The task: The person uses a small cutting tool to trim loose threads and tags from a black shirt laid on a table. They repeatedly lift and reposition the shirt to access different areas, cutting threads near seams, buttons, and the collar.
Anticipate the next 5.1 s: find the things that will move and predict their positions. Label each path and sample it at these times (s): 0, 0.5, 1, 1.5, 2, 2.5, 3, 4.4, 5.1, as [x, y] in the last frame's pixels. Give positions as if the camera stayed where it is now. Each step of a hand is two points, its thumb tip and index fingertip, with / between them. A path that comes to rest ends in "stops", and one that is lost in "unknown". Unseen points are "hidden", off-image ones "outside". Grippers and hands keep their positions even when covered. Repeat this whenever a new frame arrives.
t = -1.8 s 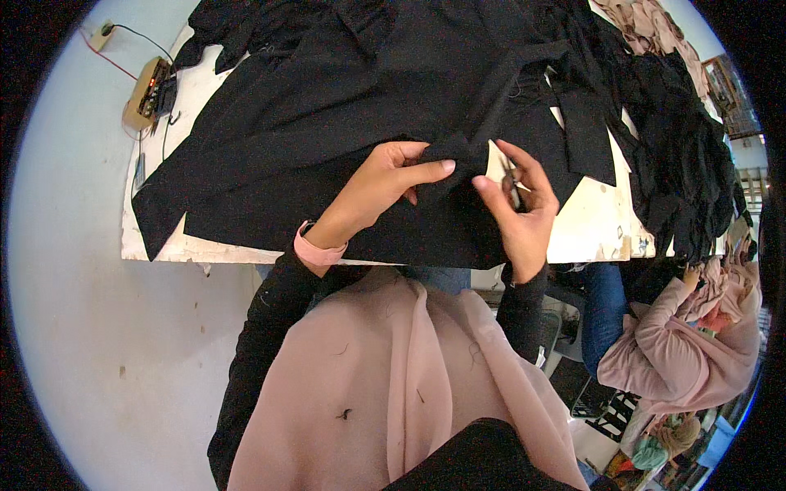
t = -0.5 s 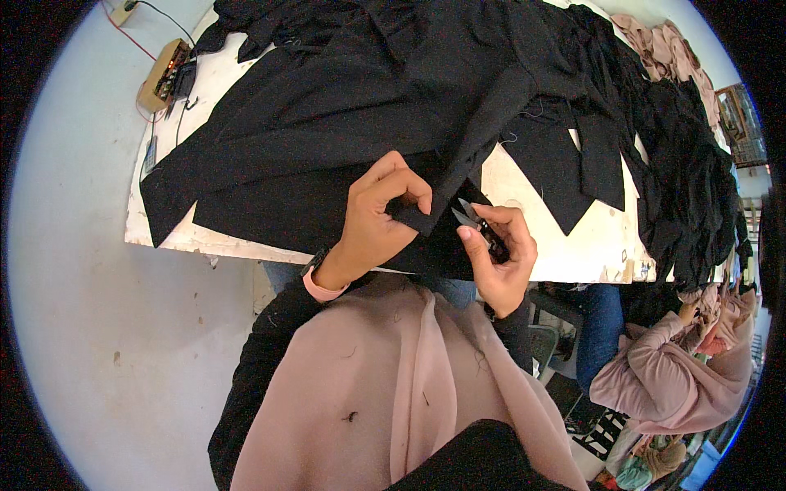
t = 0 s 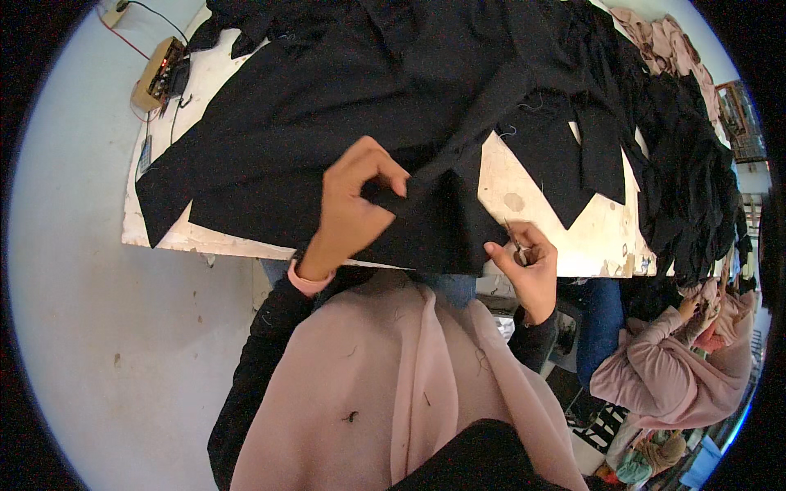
black long-sleeved shirt: [368, 110] [352, 110] [342, 112] [340, 116] [353, 126] [374, 129] [398, 129] [402, 137] [397, 137]
small black thread snips: [519, 245] [449, 234] [451, 227] [440, 216] [572, 232] hidden hidden [548, 202] [579, 98]
left hand: [404, 192]/[390, 183] [422, 249]/[409, 183] [388, 201]/[370, 198] [395, 215]/[380, 212] [299, 198]/[302, 181] [269, 125]/[272, 134] [286, 100]/[278, 79] [310, 200]/[276, 154] [282, 189]/[312, 166]
right hand: [482, 242]/[501, 225] [415, 232]/[410, 208] [424, 230]/[435, 202] [416, 216]/[426, 197] [555, 226]/[566, 210] [547, 166]/[555, 157] [513, 184]/[527, 188] [509, 191]/[531, 165] [566, 94]/[570, 75]

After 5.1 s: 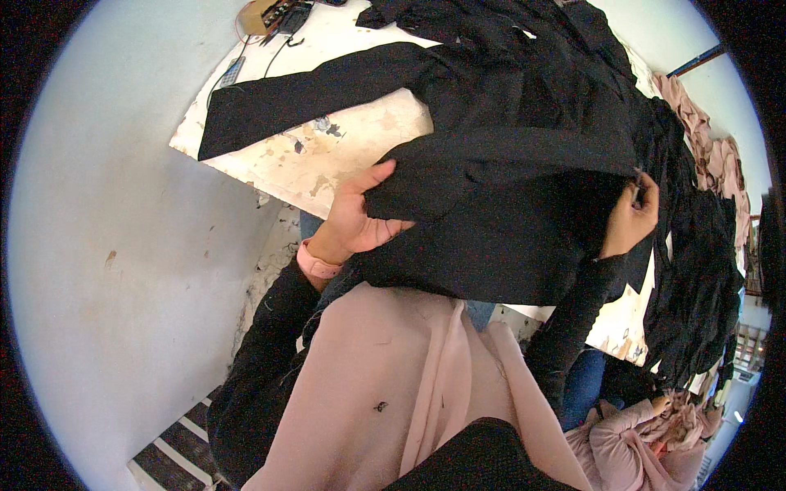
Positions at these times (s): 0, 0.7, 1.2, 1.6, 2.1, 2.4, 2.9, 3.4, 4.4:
black long-sleeved shirt: [497, 166] [482, 169] [486, 167] [488, 172] [497, 166] [494, 166] [496, 168] [499, 163] [503, 162]
small black thread snips: [639, 191] [575, 274] [579, 260] [579, 235] [528, 173] [469, 242] [543, 186] [477, 237] [530, 202]
left hand: [380, 164]/[414, 156] [293, 170]/[302, 159] [258, 84]/[255, 78] [426, 245]/[423, 240] [460, 207]/[464, 192] [466, 186]/[461, 152] [467, 184]/[469, 148] [459, 204]/[460, 151] [454, 210]/[462, 154]
right hand: [629, 184]/[638, 170] [555, 278]/[559, 266] [561, 250]/[561, 241] [565, 228]/[564, 223] [520, 164]/[520, 153] [467, 237]/[456, 216] [526, 166]/[547, 142] [458, 237]/[468, 210] [503, 176]/[503, 171]

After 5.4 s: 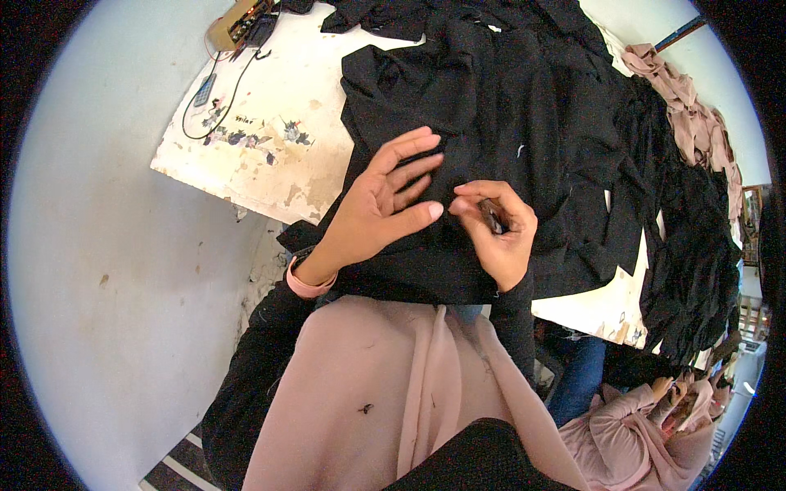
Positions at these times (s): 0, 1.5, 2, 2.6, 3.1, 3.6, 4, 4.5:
small black thread snips: [493, 216] [489, 209] [488, 210] [488, 209] [497, 204] [471, 183] [489, 183] [509, 197]
left hand: [430, 206]/[431, 138] [437, 196]/[435, 187] [434, 195]/[433, 190] [436, 193]/[435, 185] [424, 185]/[423, 175] [409, 230]/[440, 200] [412, 260]/[448, 196] [403, 256]/[435, 181]
right hand: [442, 216]/[455, 183] [468, 199]/[482, 200] [468, 198]/[479, 204] [464, 197]/[476, 202] [466, 194]/[490, 180] [469, 187]/[470, 169] [462, 182]/[473, 156] [490, 193]/[508, 173]

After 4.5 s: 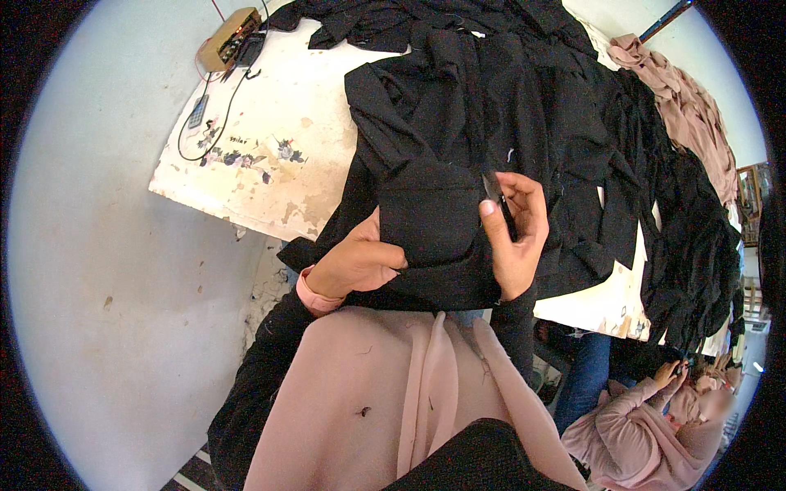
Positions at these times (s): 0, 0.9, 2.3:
black long-sleeved shirt: [457, 166] [466, 173] [429, 161]
small black thread snips: [500, 203] [554, 219] [613, 166]
left hand: [400, 267]/[427, 192] [405, 200]/[377, 133] [341, 228]/[344, 170]
right hand: [481, 200]/[498, 179] [527, 199]/[544, 195] [621, 159]/[615, 158]

